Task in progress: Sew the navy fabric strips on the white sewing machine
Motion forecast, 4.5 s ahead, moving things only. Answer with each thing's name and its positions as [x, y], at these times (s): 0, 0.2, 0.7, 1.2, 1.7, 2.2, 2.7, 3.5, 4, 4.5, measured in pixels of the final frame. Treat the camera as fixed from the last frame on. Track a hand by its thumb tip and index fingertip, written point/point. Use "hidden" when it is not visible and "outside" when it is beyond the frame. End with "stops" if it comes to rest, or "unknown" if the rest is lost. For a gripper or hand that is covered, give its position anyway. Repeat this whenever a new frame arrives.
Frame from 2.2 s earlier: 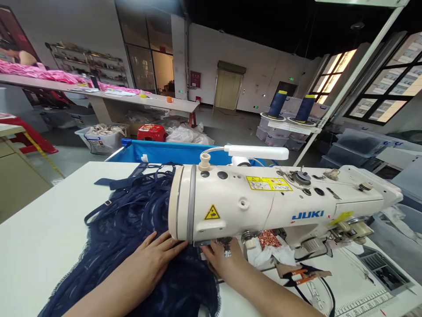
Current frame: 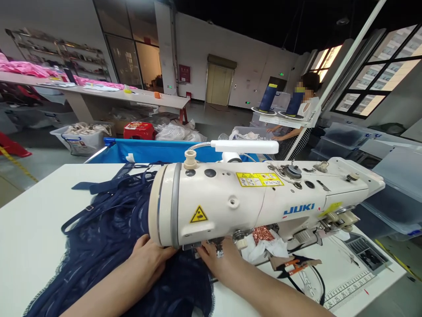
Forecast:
stack of navy fabric pieces with straps: [117, 242] [117, 241] [116, 239] [118, 241] [117, 242] [117, 242] [117, 243] [119, 249] [111, 253] [121, 248]
left hand: [158, 260]/[182, 244] [161, 258]/[181, 244] [157, 258]/[182, 242] [158, 259]/[180, 245] [156, 260]/[181, 243] [158, 258]/[180, 243] [154, 261]/[183, 243] [152, 269]/[191, 245] [160, 268]/[187, 248] [172, 263]/[184, 251]

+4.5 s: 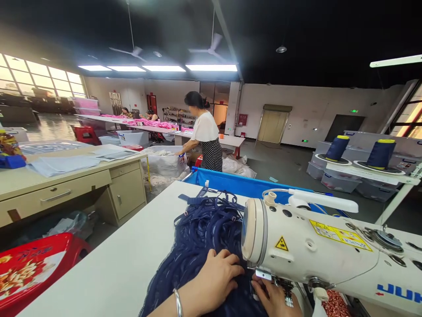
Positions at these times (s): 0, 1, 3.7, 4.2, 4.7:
stack of navy fabric pieces with straps: [199, 249] [201, 248] [190, 246] [191, 250] [191, 250]
left hand: [236, 284]/[245, 278] [232, 263]/[241, 264] [228, 298]/[236, 267] [243, 311]/[253, 309] [240, 294]/[244, 294]
right hand: [262, 283]/[255, 280] [253, 279]/[250, 272] unknown

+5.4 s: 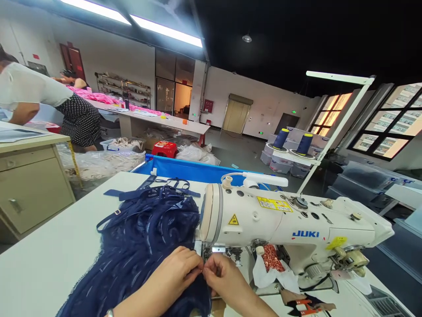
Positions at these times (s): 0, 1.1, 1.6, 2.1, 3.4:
left hand: [196, 270]/[199, 275] [197, 272]/[207, 262] [199, 273]/[209, 259] [197, 275]/[209, 262] [199, 267]/[196, 271]

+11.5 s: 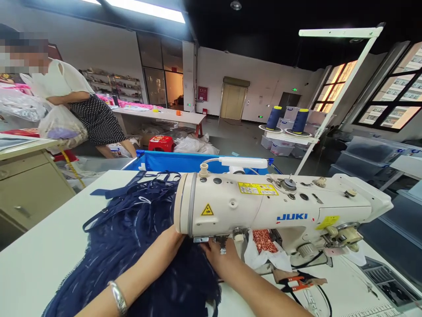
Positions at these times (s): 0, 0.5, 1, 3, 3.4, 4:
left hand: [184, 231]/[195, 226] [178, 251]/[192, 243] [176, 250]/[193, 247] [176, 252]/[198, 242] [178, 252]/[200, 237] [175, 251]/[195, 248]

